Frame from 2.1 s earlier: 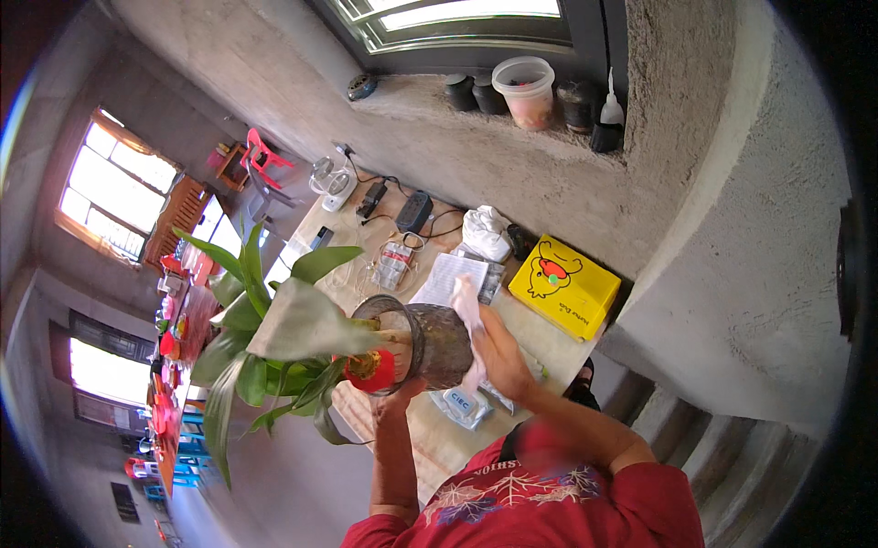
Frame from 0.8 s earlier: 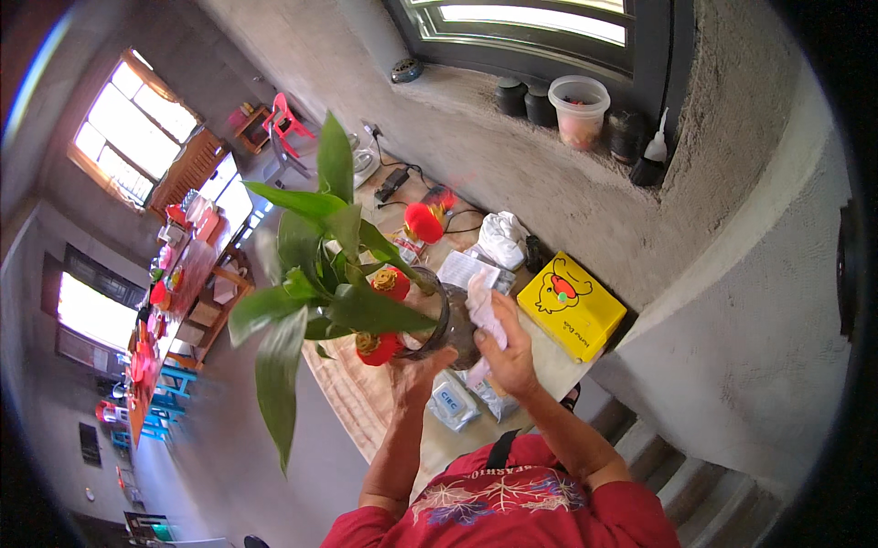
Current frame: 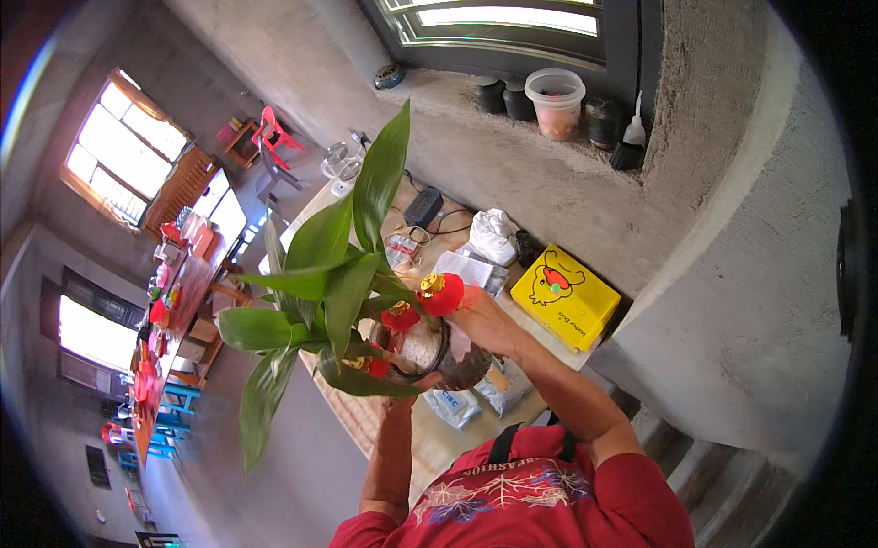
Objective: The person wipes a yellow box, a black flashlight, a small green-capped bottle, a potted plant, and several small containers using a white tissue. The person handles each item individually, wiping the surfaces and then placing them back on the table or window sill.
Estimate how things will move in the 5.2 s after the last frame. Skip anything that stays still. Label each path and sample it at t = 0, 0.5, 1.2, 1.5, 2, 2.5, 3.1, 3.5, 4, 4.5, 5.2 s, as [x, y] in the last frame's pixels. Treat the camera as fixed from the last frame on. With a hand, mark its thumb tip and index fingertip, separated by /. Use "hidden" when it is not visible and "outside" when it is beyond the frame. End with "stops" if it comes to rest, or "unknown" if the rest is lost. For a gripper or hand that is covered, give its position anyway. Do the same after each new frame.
leafy plant in glass vase: [432, 353] [435, 340] [441, 339] [444, 338] [447, 337] [434, 327] [457, 331] [437, 346] [464, 355] [455, 351] [455, 340]
white tissue: [458, 337] [468, 311] [463, 355] [460, 330] [489, 338] [466, 334] [501, 339] [483, 329] [492, 330] [500, 331] [510, 315]
right hand: [439, 308]/[420, 287] [474, 318]/[467, 299] [447, 334]/[428, 319] [439, 332]/[420, 325] [486, 319]/[475, 330] [482, 346]/[482, 317] [497, 310]/[483, 295] [486, 342]/[488, 309] [445, 295]/[425, 298] [496, 306]/[484, 306] [509, 330]/[499, 309]

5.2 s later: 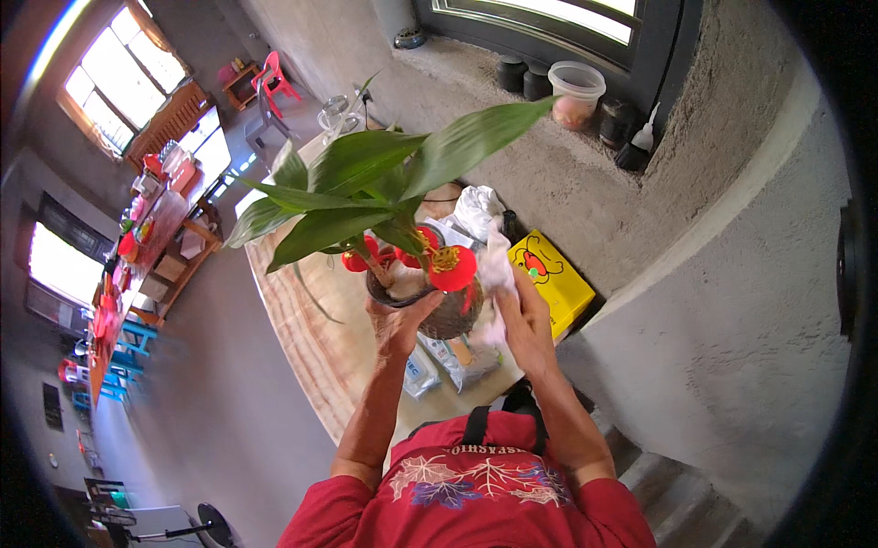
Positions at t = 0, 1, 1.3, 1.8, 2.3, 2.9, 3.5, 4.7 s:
leafy plant in glass vase: [436, 297] [418, 293] [416, 312] [433, 337] [438, 315] [435, 329] [407, 294] [427, 293]
white tissue: [495, 281] [456, 316] [479, 313] [491, 330] [468, 330] [476, 305] [450, 346] [469, 301]
left hand: [440, 294]/[396, 255] [429, 294]/[387, 259] [425, 312]/[385, 276] [442, 351]/[395, 292] [446, 327]/[405, 285] [428, 334]/[418, 303] [382, 309]/[356, 279] [428, 318]/[405, 288]
right hand: [493, 295]/[485, 274] [462, 344]/[451, 318] [495, 338]/[486, 309] [462, 300]/[445, 288] [466, 303]/[460, 279] [448, 272]/[435, 268] [455, 316]/[433, 304] [477, 312]/[479, 282]

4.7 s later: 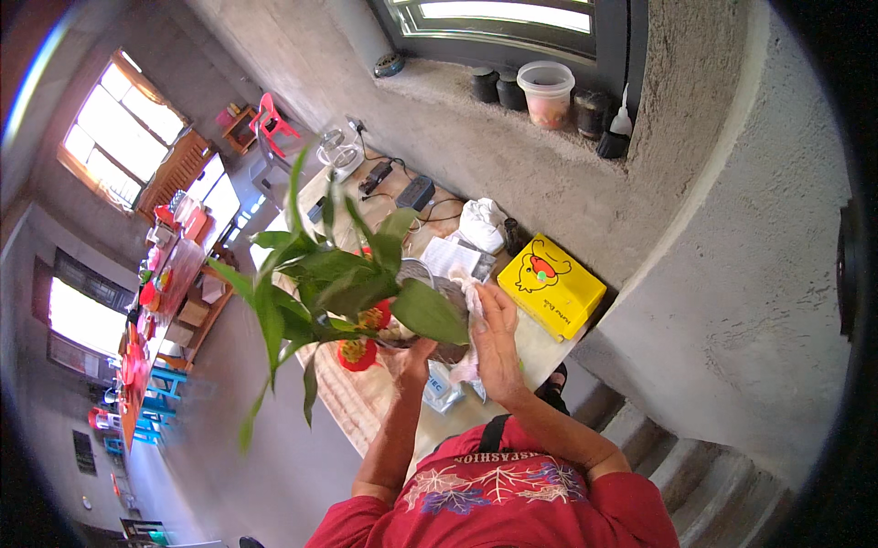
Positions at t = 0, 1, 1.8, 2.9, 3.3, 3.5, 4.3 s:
leafy plant in glass vase: [429, 310] [461, 240] [424, 74] [418, 67] stops
white tissue: [469, 312] [502, 299] [600, 232] [596, 234] [597, 231] [596, 229] [493, 209]
small black lidded jar: [484, 85] [484, 85] [484, 85] [484, 85] [484, 85] [485, 88] [503, 232]
left hand: [434, 333]/[408, 308] [425, 246]/[420, 238] [434, 67]/[399, 67] [431, 88]/[402, 92] [493, 109]/[469, 84] [495, 107]/[473, 85] [541, 252]/[523, 218]
right hand: [477, 321]/[477, 293] [502, 280]/[488, 283] [605, 246]/[611, 234] [601, 249]/[608, 236] [603, 246]/[609, 234] [602, 245]/[607, 233] [513, 217]/[508, 199]

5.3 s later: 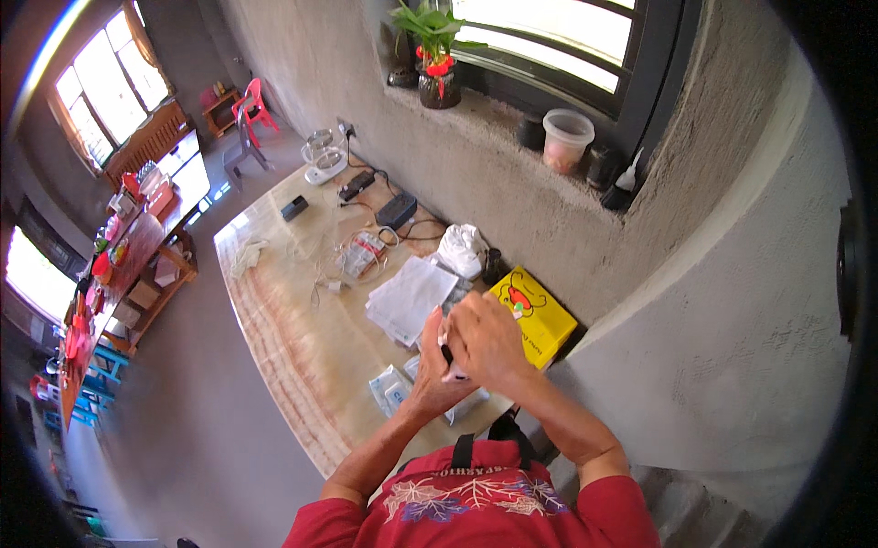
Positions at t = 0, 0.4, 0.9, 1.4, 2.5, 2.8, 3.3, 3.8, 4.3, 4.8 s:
white tissue: [447, 349] [475, 333] [466, 367] [506, 334] [449, 420] [474, 349] [496, 361] [453, 398] [468, 360] [451, 375]
small black lidded jar: [447, 353] [464, 355] [452, 332] [476, 356] [468, 377] [466, 382] [455, 369] [465, 381] [474, 393] [442, 349]
left hand: [487, 369]/[429, 313] [482, 380]/[441, 315] [456, 355]/[440, 315] [465, 369]/[466, 326] [486, 420]/[483, 366] [457, 388]/[457, 344] [432, 359]/[458, 346] [484, 417]/[469, 357] [480, 407]/[461, 349] [415, 352]/[451, 343]
right hand: [453, 332]/[458, 322] [477, 307]/[464, 321] [485, 396]/[478, 368] [507, 348]/[503, 330] [481, 418]/[468, 415] [484, 380]/[480, 347] [493, 387]/[505, 357] [465, 407]/[450, 384] [480, 354]/[467, 353] [448, 403]/[449, 377]

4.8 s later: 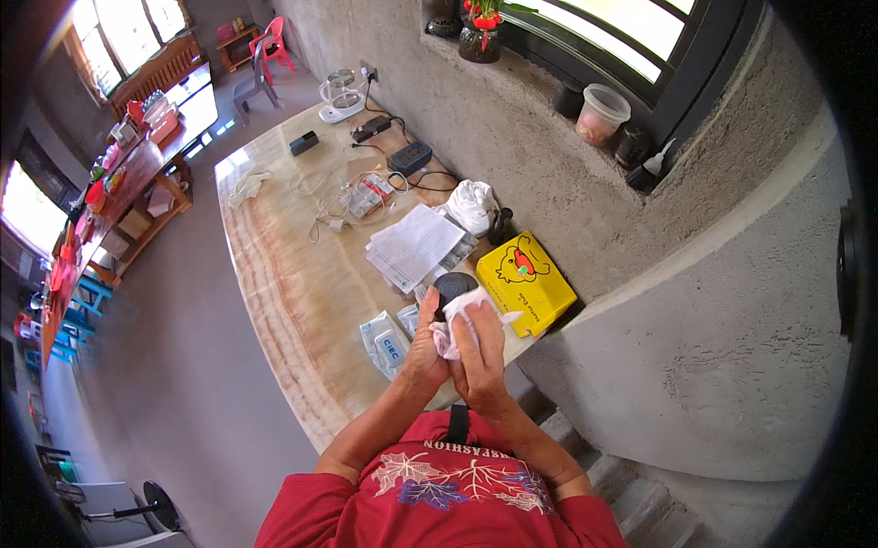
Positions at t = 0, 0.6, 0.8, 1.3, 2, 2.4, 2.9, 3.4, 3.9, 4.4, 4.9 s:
white tissue: [464, 318] [467, 304] [449, 337] [490, 296] [493, 320] [455, 324] [488, 301] [468, 327] [481, 337] [535, 282] [533, 281]
small black lidded jar: [454, 292] [452, 287] [462, 297] [464, 304] [462, 301] [453, 286] [454, 308] [449, 302] [465, 306] [489, 274] [521, 152]
left hand: [425, 291]/[463, 287] [442, 292]/[465, 284] [432, 289]/[466, 287] [455, 301]/[457, 280] [464, 306]/[452, 269] [439, 285]/[443, 267] [474, 339]/[456, 283] [453, 319]/[436, 274] [474, 325]/[453, 280] [503, 300]/[481, 258] [535, 172]/[508, 140]
right hand: [457, 348]/[462, 320] [468, 339]/[468, 316] [461, 365]/[454, 347] [493, 315]/[498, 288] [492, 316]/[491, 297] [450, 366]/[449, 339] [489, 306]/[480, 279] [473, 317]/[459, 305] [486, 316]/[467, 306] [539, 291]/[532, 280] [547, 287]/[539, 279]

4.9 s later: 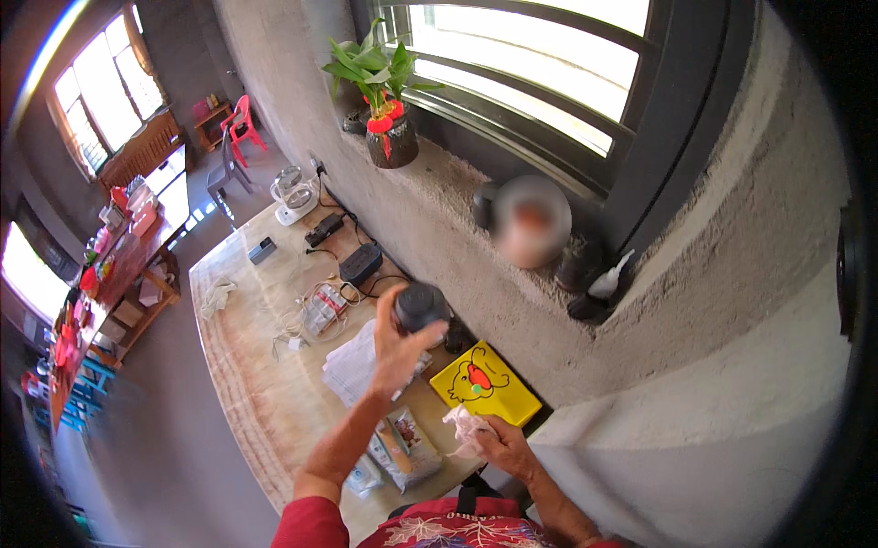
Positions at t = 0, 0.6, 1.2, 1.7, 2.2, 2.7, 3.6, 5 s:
white tissue: [465, 427] [512, 425] [502, 426] [504, 439] [449, 385] [405, 466] [359, 475] [380, 473]
small black lidded jar: [420, 310] [424, 157] stops
small black lidded jar: [484, 207] [484, 207] [484, 207] [467, 212] [421, 388] [417, 486] [357, 490] [357, 508]
left hand: [444, 326]/[412, 287] [443, 165]/[406, 152] [473, 216]/[445, 187] [484, 232]/[456, 201] [453, 403]/[420, 361] [451, 484]/[412, 449] [404, 496]/[353, 449] [379, 521]/[359, 466]
right hand: [479, 433]/[472, 423] [520, 430]/[518, 421] [511, 431]/[506, 420] [510, 444]/[506, 433] [452, 420]/[461, 386] [418, 444]/[429, 438] [368, 505]/[365, 488] [386, 473]/[375, 461]

